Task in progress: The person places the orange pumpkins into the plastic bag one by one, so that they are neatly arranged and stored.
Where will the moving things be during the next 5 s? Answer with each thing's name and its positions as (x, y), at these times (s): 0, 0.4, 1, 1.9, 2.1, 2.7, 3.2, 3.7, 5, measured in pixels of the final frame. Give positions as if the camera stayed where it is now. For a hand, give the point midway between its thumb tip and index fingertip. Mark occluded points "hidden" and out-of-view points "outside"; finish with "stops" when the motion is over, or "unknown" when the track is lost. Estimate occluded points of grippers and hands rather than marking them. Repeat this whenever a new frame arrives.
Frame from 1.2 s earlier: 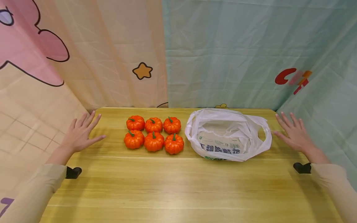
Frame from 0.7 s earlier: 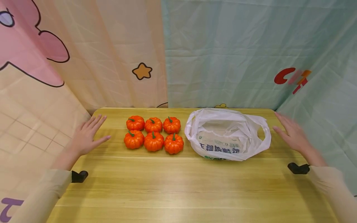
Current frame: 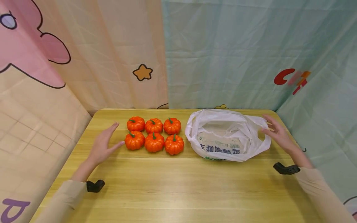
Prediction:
small orange pumpkin: (134, 141) (134, 141) (134, 141) (134, 141) (134, 141) (134, 140) (134, 141) (134, 141) (149, 134)
left hand: (119, 133) (122, 134) (126, 136) (129, 138) (129, 138) (132, 139) (132, 139) (132, 139) (148, 133)
right hand: (262, 121) (256, 126) (252, 131) stops

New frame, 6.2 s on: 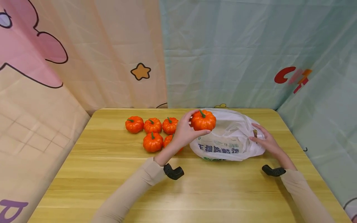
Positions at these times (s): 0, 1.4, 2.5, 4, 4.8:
small orange pumpkin: (204, 121) (240, 116) (236, 128) stops
left hand: (204, 120) (240, 115) (236, 128) (233, 128) (231, 128)

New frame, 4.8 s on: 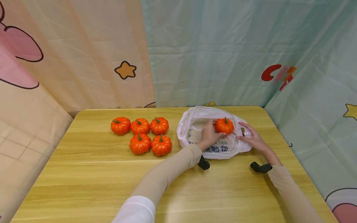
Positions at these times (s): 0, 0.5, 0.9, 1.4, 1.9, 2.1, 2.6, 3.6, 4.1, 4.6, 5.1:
left hand: (220, 126) (218, 124) (215, 121) (200, 115) (169, 114) (155, 113) (131, 114) (113, 122) (116, 124) stops

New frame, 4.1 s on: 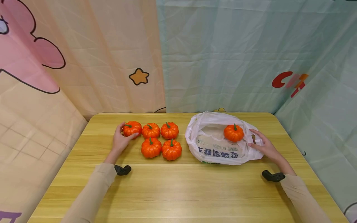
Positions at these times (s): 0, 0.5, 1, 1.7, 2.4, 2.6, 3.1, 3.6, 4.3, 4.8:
small orange pumpkin: (132, 129) (133, 129) (131, 130) (137, 129) (167, 134) (178, 134) (204, 135) (221, 134) (219, 132) (217, 132)
left hand: (128, 128) (128, 129) (127, 129) (132, 128) (164, 133) (174, 133) (200, 134) (219, 132) (218, 131) (215, 131)

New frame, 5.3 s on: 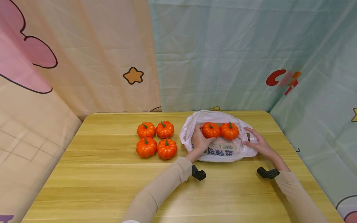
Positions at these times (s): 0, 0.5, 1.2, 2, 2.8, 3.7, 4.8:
left hand: (208, 131) (207, 129) (207, 129) (201, 123) (164, 122) (142, 139) (145, 146)

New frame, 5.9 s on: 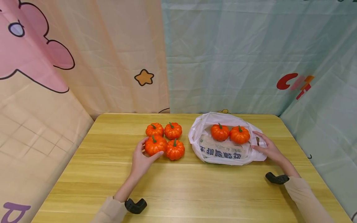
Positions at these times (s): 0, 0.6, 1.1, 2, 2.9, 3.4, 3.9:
small orange pumpkin: (156, 146) (171, 146) (186, 150) (216, 141) (214, 134) (207, 133) (206, 134)
left hand: (154, 145) (168, 146) (184, 149) (214, 140) (212, 134) (206, 132) (204, 133)

